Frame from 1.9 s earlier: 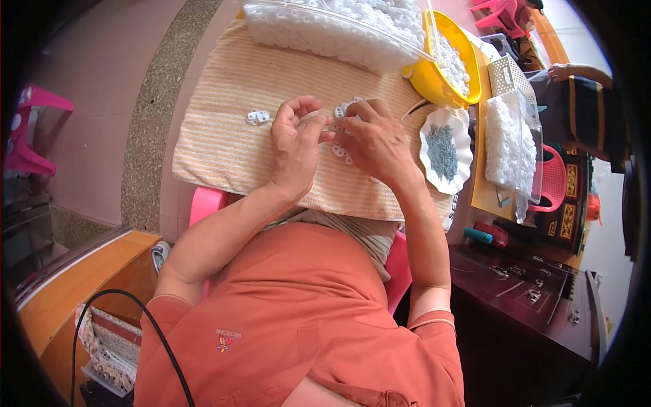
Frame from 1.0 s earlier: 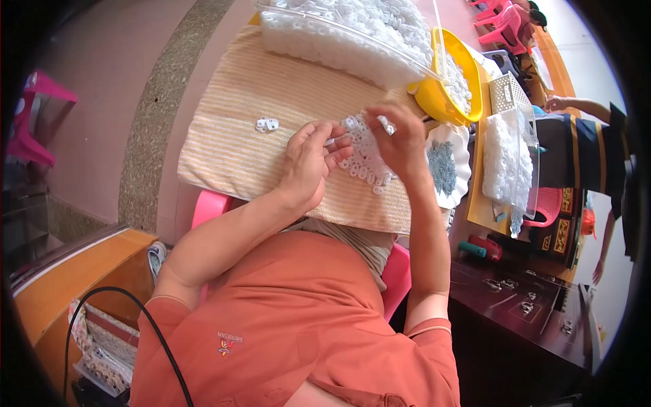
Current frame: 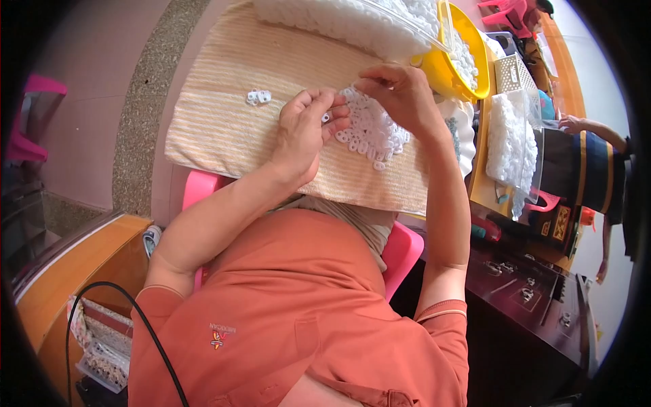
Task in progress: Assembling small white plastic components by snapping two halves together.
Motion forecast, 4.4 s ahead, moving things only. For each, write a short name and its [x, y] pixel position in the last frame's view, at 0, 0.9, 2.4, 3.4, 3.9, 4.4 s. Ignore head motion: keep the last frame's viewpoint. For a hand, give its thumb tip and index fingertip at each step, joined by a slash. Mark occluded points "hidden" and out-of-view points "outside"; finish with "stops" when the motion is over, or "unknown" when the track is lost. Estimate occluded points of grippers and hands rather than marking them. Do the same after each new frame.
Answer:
handful of assembled white plastic pieces: [325, 117] [325, 118] [320, 115] [318, 113] [308, 101] [310, 103]
left hand: [329, 93]/[334, 95] [326, 95]/[334, 97] [324, 91]/[329, 94] [318, 89]/[325, 91] [302, 81]/[313, 83] [305, 82]/[316, 84]
right hand: [365, 89]/[365, 79] [361, 153]/[363, 141] [349, 140]/[346, 130] [356, 121]/[352, 116] [353, 132]/[345, 124] [347, 115]/[342, 105]

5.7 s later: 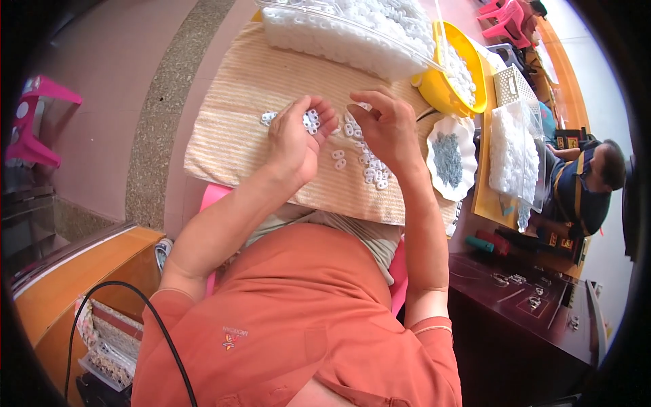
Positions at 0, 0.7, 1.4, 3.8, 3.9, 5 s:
handful of assembled white plastic pieces: [311, 121] [300, 111] [304, 114] [321, 130] [320, 130] [263, 86]
left hand: [305, 98]/[315, 100] [292, 90]/[304, 91] [299, 92]/[309, 93] [323, 107]/[330, 109] [322, 107]/[330, 109] [261, 57]/[270, 62]
right hand: [355, 109]/[355, 100] [336, 127]/[335, 122] [341, 109]/[338, 102] [366, 150]/[366, 144] [366, 150]/[366, 144] [396, 145]/[399, 131]

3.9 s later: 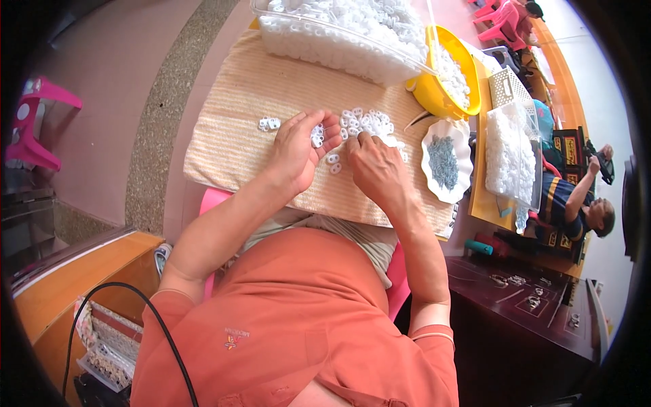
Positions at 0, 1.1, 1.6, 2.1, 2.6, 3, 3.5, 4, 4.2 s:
handful of assembled white plastic pieces: [317, 135] [261, 92] [267, 107] [269, 117] stops
left hand: [319, 112]/[327, 115] [260, 64]/[268, 69] [260, 72]/[269, 77] [268, 75]/[269, 75] [334, 142]/[329, 134] [360, 191]/[367, 176] [354, 188]/[359, 178] [361, 186]/[360, 177] [364, 183]/[359, 177]
right hand: [362, 155]/[363, 149] [392, 150]/[394, 135] [396, 159]/[401, 140] [397, 178]/[402, 164] [386, 196]/[395, 183] [378, 193]/[383, 182] [388, 193]/[391, 186] [379, 185]/[382, 175] [381, 183]/[382, 175]

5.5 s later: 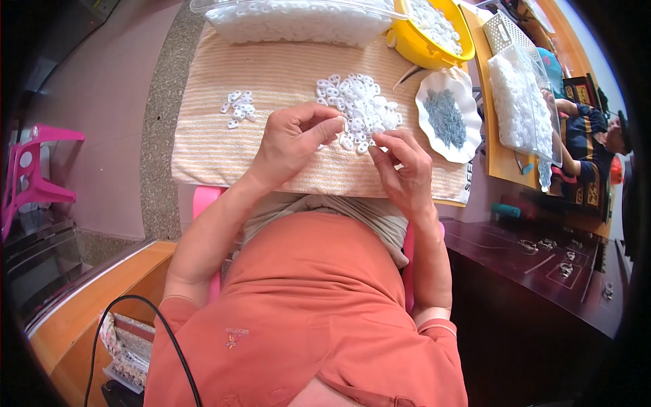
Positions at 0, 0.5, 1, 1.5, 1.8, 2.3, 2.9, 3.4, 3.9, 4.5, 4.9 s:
white oval plastic half: [341, 119] [352, 140] [352, 143] [346, 136] [351, 142] [349, 144] [356, 150] [357, 151] [358, 152] [357, 133] [374, 101]
left hand: [339, 126]/[340, 121] [344, 142]/[349, 135] [346, 148]/[351, 142] [339, 141]/[349, 130] [341, 144]/[353, 134] [342, 145]/[351, 139] [347, 153]/[352, 147] [350, 155]/[353, 149] [352, 157]/[354, 152] [351, 135]/[353, 131] [367, 102]/[369, 97]
right hand: [377, 150]/[378, 137] [366, 149]/[366, 134] [360, 150]/[358, 138] [401, 155]/[402, 146] [413, 165]/[414, 157] [413, 166]/[413, 159] [447, 163]/[456, 151] [443, 161]/[451, 150] [442, 162]/[448, 152] stops

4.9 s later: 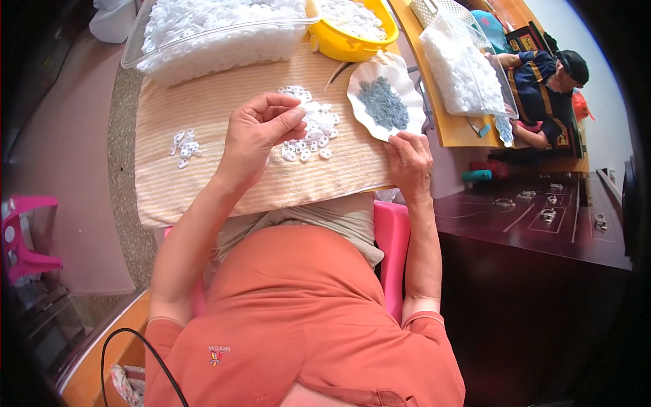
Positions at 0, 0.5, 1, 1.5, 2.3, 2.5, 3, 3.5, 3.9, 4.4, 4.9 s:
white oval plastic half: [303, 108] [306, 121] [314, 130] [328, 143] [330, 149] stops
tiny metal spring: hidden hidden [395, 132] [363, 143] [333, 151] stops
left hand: [297, 111]/[298, 106] [302, 125]/[303, 121] [307, 134]/[309, 128] [321, 146]/[325, 140] [324, 154]/[327, 148] stops
right hand: [392, 145]/[394, 140] [394, 144]/[396, 140] [400, 136]/[401, 133] [369, 144]/[368, 140] [337, 157]/[334, 149] [339, 155]/[337, 148] [340, 153]/[336, 148] [337, 155]/[336, 150] [334, 154]/[332, 149] [338, 155]/[336, 148] [339, 154]/[335, 147]

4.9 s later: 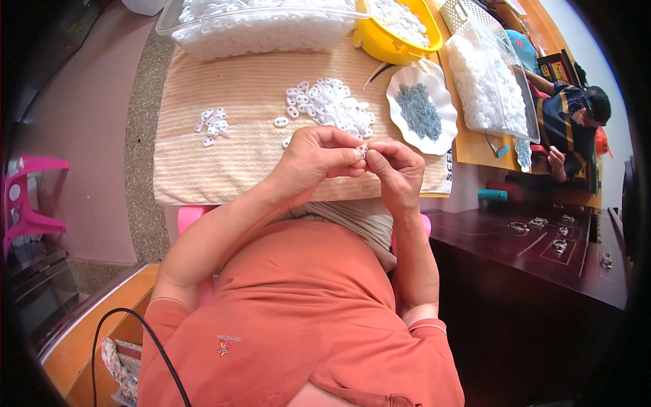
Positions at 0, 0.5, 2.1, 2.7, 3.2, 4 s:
white oval plastic half: [362, 150] [323, 95] [344, 125] [350, 135] [352, 142] [351, 147]
left hand: [357, 152]/[361, 147] [312, 97]/[317, 89] [337, 123]/[340, 119] [343, 134]/[346, 130] [347, 144]/[351, 139] [348, 146]/[351, 142]
right hand: [372, 154]/[369, 146] [394, 140]/[392, 134] [365, 156]/[360, 144] [369, 153]/[368, 138] [370, 152]/[365, 133] [367, 155]/[361, 137]

